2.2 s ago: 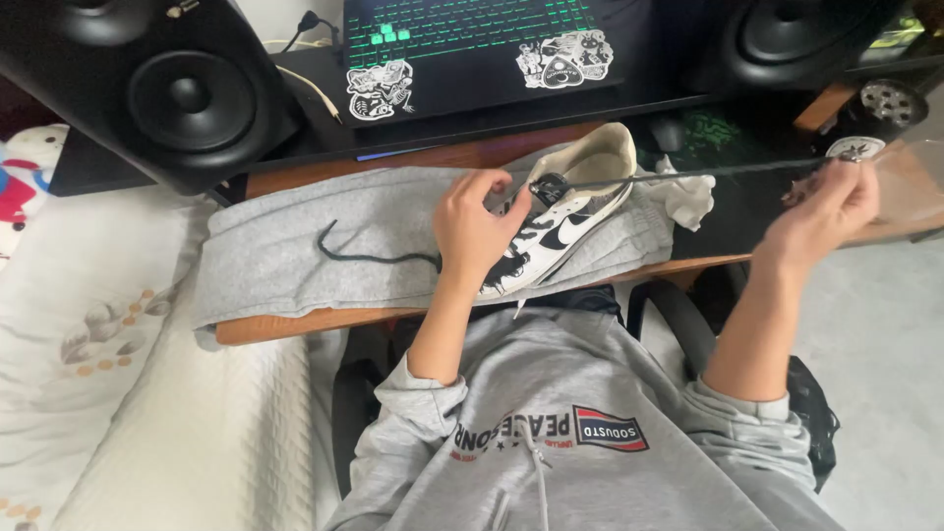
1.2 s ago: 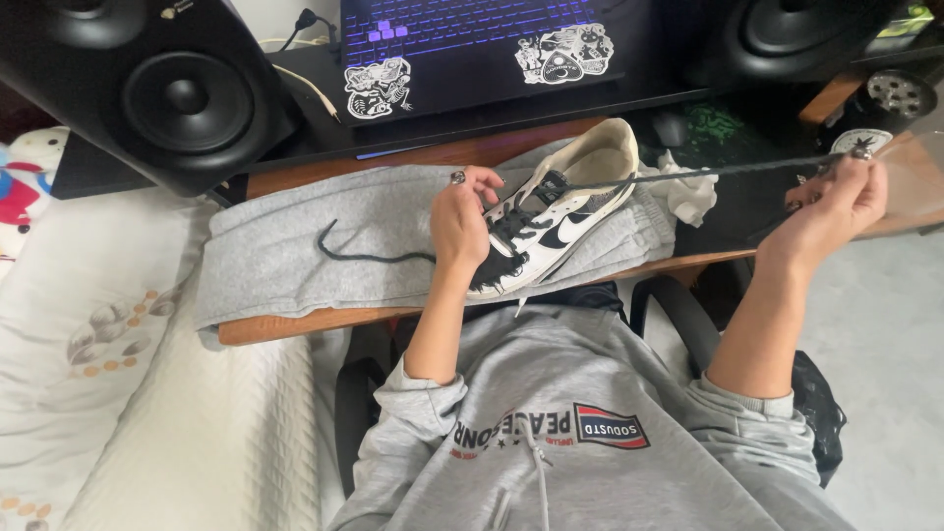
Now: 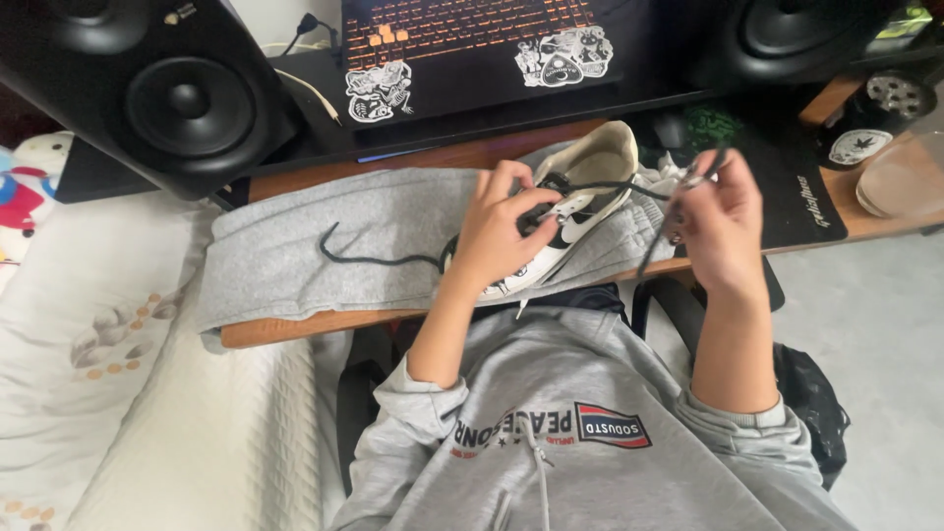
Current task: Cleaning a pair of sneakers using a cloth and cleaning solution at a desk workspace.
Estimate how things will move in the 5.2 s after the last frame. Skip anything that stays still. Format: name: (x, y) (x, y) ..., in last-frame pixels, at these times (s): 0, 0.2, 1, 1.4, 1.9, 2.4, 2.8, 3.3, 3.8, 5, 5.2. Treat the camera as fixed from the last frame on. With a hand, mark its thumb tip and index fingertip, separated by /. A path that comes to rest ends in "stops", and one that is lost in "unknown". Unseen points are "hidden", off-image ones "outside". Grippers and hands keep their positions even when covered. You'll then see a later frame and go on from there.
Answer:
left hand: (556, 221)/(553, 202) (575, 209)/(563, 200) (566, 210)/(559, 205) (567, 212)/(561, 203) (571, 214)/(576, 208) (572, 215)/(565, 221) (569, 214)/(558, 225) (570, 214)/(566, 218) (540, 202)/(553, 200) (558, 215)/(560, 206) (553, 220)/(564, 203)
right hand: (675, 185)/(695, 172) (648, 208)/(686, 198) (639, 196)/(651, 184) (611, 210)/(618, 201) (603, 206)/(614, 184) (598, 208)/(604, 193) (623, 195)/(630, 179) (580, 224)/(580, 211) (582, 218)/(591, 203) (580, 220)/(584, 218) (576, 223)/(579, 216)

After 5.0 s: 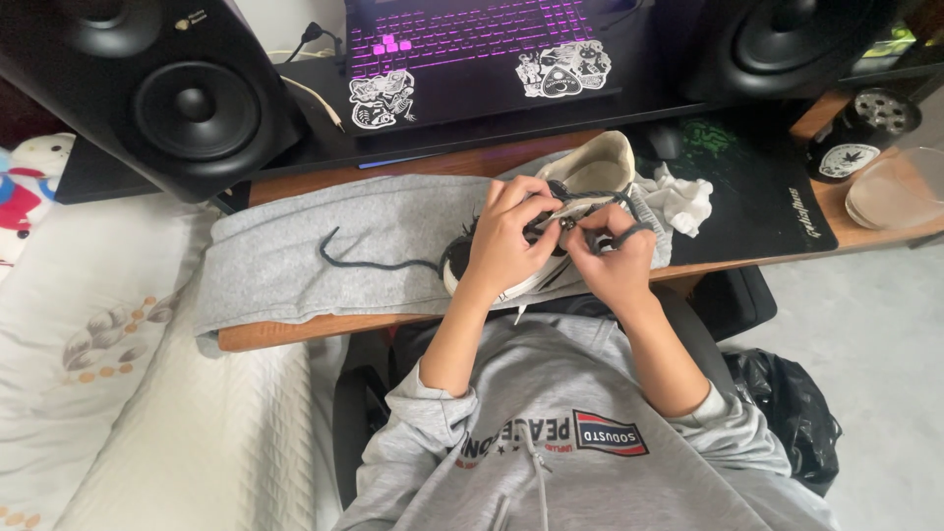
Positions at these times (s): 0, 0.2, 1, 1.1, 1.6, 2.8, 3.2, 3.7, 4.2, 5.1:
dark gray shoelace: (572, 199) (574, 198) (566, 207) (567, 207) (569, 205) (549, 209) (546, 213) (508, 209) (489, 230) (480, 232)
left hand: (555, 222)/(558, 213) (550, 226)/(561, 210) (544, 217)/(570, 207) (546, 214)/(570, 205) (561, 218)/(563, 218) (515, 189)/(524, 191) (533, 213)/(521, 222) (374, 184)/(372, 199) (339, 219)/(336, 246) (360, 234)/(365, 222)
right hand: (577, 227)/(581, 225) (572, 230)/(576, 222) (563, 226)/(579, 202) (563, 227)/(581, 206) (562, 236)/(581, 220) (567, 229)/(578, 210) (569, 233)/(581, 212) (576, 226)/(585, 210) (576, 224)/(583, 210) (588, 235)/(603, 224)

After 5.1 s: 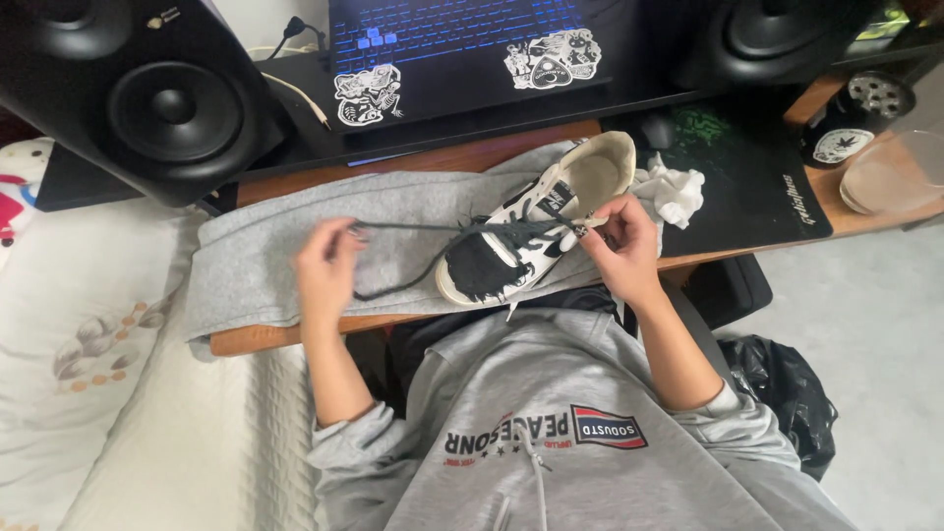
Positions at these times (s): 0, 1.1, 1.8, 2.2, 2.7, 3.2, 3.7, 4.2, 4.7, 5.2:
dark gray shoelace: (472, 229) (470, 255) (503, 282) (512, 292) (522, 297) (521, 260) (518, 243) stops
left hand: (350, 234)/(355, 221) (372, 246)/(373, 242) (493, 319)/(493, 301) (451, 252)/(448, 233) (411, 252)/(442, 226) (475, 196)/(494, 153) (515, 182)/(501, 147) (509, 182)/(513, 168) (517, 192)/(504, 175) (519, 188)/(507, 184)
right hand: (581, 229)/(596, 218) (520, 276)/(529, 255) (492, 359)/(507, 369) (483, 408)/(510, 402) (492, 410)/(525, 395) (521, 290)/(527, 276) (554, 170)/(558, 175) (551, 177)/(563, 201) (576, 166)/(542, 193) (536, 166)/(558, 182)

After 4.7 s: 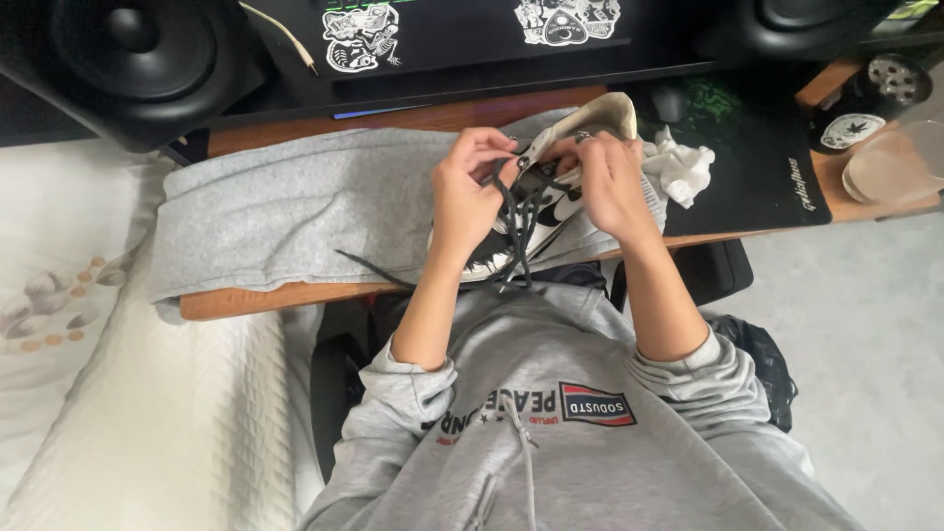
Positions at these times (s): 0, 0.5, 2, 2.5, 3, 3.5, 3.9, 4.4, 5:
dark gray shoelace: (518, 224) (518, 218) (520, 211) (519, 211) (520, 212) (519, 213) (522, 214) (521, 211) (529, 184)
left hand: (519, 162)/(507, 143) (522, 158)/(509, 153) (532, 145)/(516, 133) (527, 142)/(512, 134) (528, 142)/(518, 143) (524, 139)/(515, 145) (531, 141)/(519, 154) (519, 130)/(524, 154) (503, 132)/(513, 151)
right hand: (586, 138)/(546, 165) (539, 135)/(561, 154) (563, 157)/(547, 161) (540, 158)/(548, 160) (537, 161)/(544, 161) (538, 158)/(545, 156) (537, 160)/(546, 160) (562, 159)/(566, 156) (820, 131)/(844, 124)

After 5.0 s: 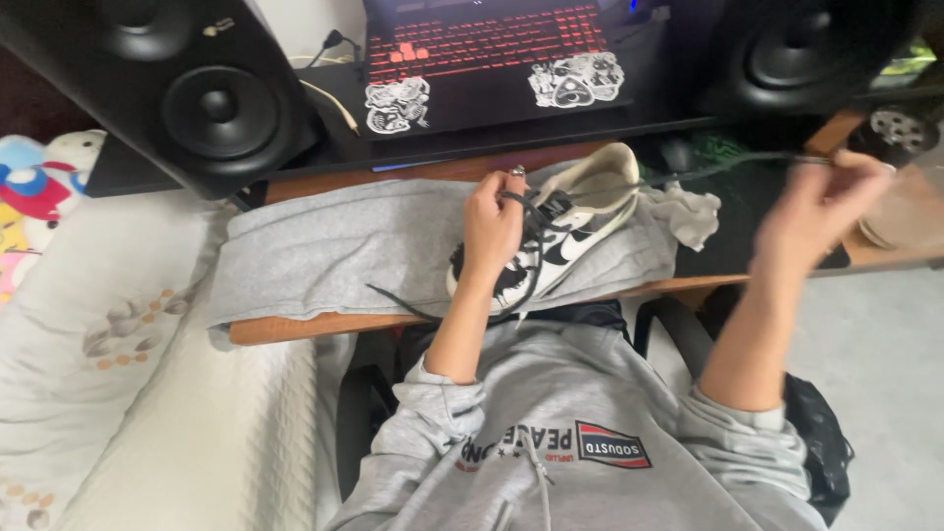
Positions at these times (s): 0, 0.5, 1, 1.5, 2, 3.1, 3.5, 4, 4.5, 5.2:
dark gray shoelace: (540, 221) (542, 219) (551, 217) (559, 214) (583, 211) (555, 232) (543, 235) (554, 233) (549, 218) (557, 216)
left hand: (514, 175)/(524, 192) (513, 174)/(522, 193) (554, 207)/(548, 196) (540, 205)/(551, 198) (562, 250)/(554, 220) (570, 186)/(564, 181) (554, 174)/(556, 172) (557, 272)/(537, 214) (529, 225)/(533, 222) (539, 232)/(532, 232)
right hand: (817, 171)/(837, 164) (600, 191)/(609, 199) (700, 163)/(695, 174) (773, 146)/(753, 180) (723, 235)/(704, 254) (564, 238)/(580, 220) (573, 237)/(586, 241) (601, 222)/(597, 210) (607, 227)/(614, 212) (596, 205)/(589, 200)

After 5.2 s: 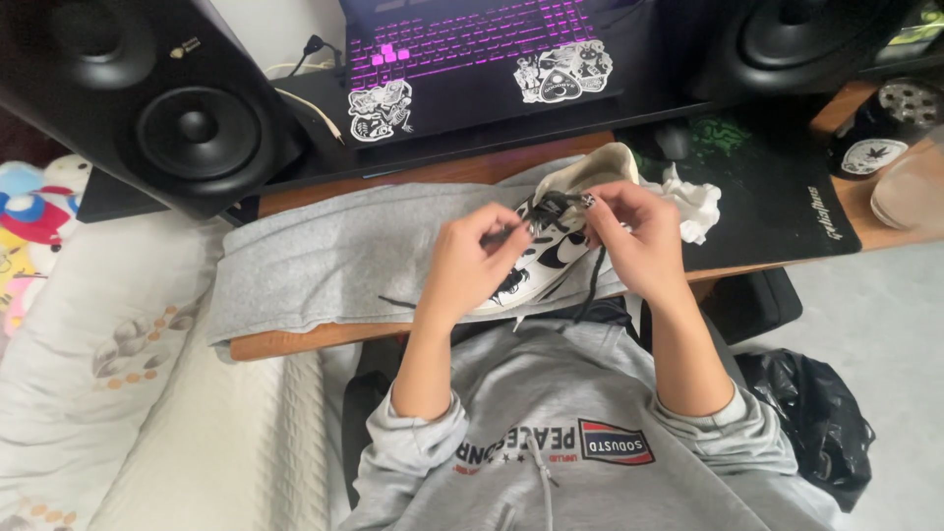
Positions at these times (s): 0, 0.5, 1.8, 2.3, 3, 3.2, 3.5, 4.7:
dark gray shoelace: (549, 215) (548, 226) (549, 214) (549, 211) (548, 213) (551, 210) (551, 211) (522, 225)
left hand: (530, 234)/(523, 234) (551, 316)/(559, 316) (532, 226)/(543, 209) (538, 221)/(539, 211) (531, 233)/(535, 218) (546, 224)/(541, 224) (544, 214)/(540, 216) (387, 206)/(382, 229)
right hand: (589, 202)/(581, 196) (617, 213)/(614, 218) (559, 223)/(552, 231) (561, 229)/(553, 216) (564, 217)/(558, 216) (568, 215)/(559, 207) (570, 221)/(563, 207) (637, 220)/(632, 197)

